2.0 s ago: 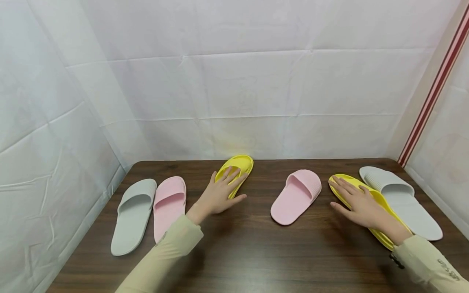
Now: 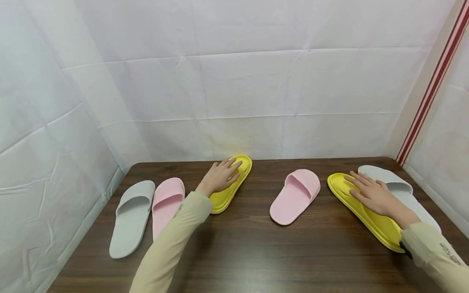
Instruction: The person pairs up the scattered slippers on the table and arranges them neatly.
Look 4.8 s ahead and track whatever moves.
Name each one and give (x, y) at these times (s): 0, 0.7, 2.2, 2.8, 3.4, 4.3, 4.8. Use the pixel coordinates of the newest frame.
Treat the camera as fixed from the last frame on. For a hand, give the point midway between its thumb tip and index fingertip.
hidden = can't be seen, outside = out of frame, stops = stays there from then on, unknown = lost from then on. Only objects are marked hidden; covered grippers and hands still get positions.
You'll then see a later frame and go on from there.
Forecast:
yellow slipper: (228, 183) hidden (229, 188) (227, 193) (227, 198) (226, 206) (225, 206)

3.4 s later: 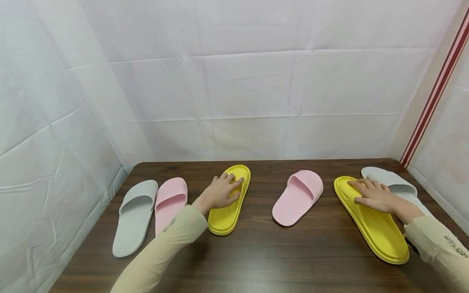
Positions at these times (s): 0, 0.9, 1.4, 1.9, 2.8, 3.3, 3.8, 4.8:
yellow slipper: (229, 199) (228, 206) (228, 206) (228, 206) (228, 209) (227, 214) (225, 216) (224, 220)
yellow slipper: (372, 216) (371, 218) (371, 218) (371, 218) (370, 219) (371, 221) (368, 221) (356, 220)
left hand: (238, 184) (238, 188) (240, 185) (240, 186) (239, 189) (239, 194) (238, 195) (236, 198)

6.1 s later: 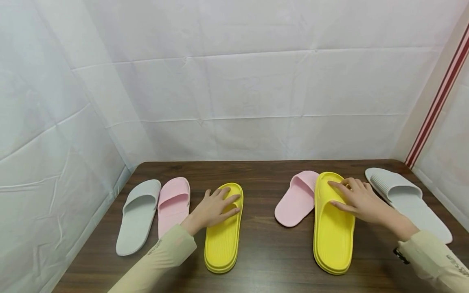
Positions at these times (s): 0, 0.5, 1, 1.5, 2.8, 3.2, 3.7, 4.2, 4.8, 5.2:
yellow slipper: (224, 225) (222, 225) (221, 226) (219, 226) (214, 225) stops
yellow slipper: (334, 220) (325, 221) (313, 223) (297, 224) (271, 221) (263, 221) (255, 219) (254, 220) (251, 222) (250, 222)
right hand: (321, 191) (311, 192) (298, 193) (283, 194) (257, 193) (248, 193) (242, 191) (240, 192) (236, 194) (236, 194)

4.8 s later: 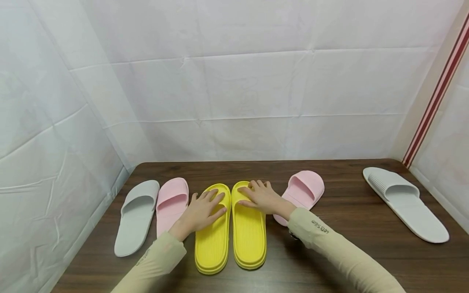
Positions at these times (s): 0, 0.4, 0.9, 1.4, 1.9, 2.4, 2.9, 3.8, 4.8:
left hand: (222, 199) (222, 199) (223, 198) (222, 198) (221, 197) (220, 196) (215, 192) (202, 186) (189, 184)
right hand: (234, 194) (234, 194) (235, 193) (236, 193) (239, 190) (248, 187) (258, 184) (274, 179) (284, 177)

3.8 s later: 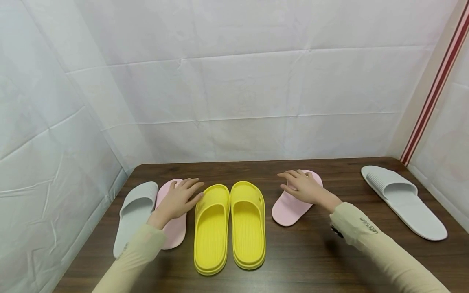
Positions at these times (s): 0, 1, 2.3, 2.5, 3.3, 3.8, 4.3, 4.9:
pink slipper: (298, 198) (298, 198) (297, 199) (297, 199) (298, 199) (302, 200) (306, 202) (311, 204)
left hand: (201, 187) (188, 185) (184, 187) (186, 187) (182, 188) stops
right hand: (272, 179) (283, 177) (289, 176) (289, 177) (291, 177) (294, 178) (297, 179) (301, 181)

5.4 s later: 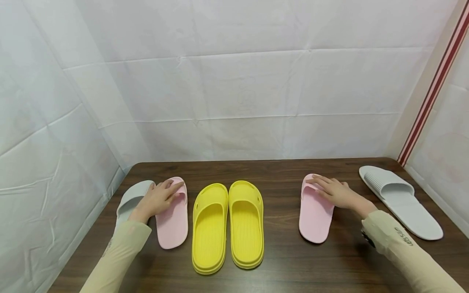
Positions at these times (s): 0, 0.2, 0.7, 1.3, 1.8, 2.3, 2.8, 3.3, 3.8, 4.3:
pink slipper: (172, 211) (172, 210) (171, 210) (171, 209) (182, 204) (198, 199) (219, 198) (240, 200) (259, 205) (273, 209)
pink slipper: (317, 207) (320, 208) (326, 212) (328, 214) stops
right hand: (303, 184) (305, 185) (311, 186) (312, 188) (311, 188) (311, 190) stops

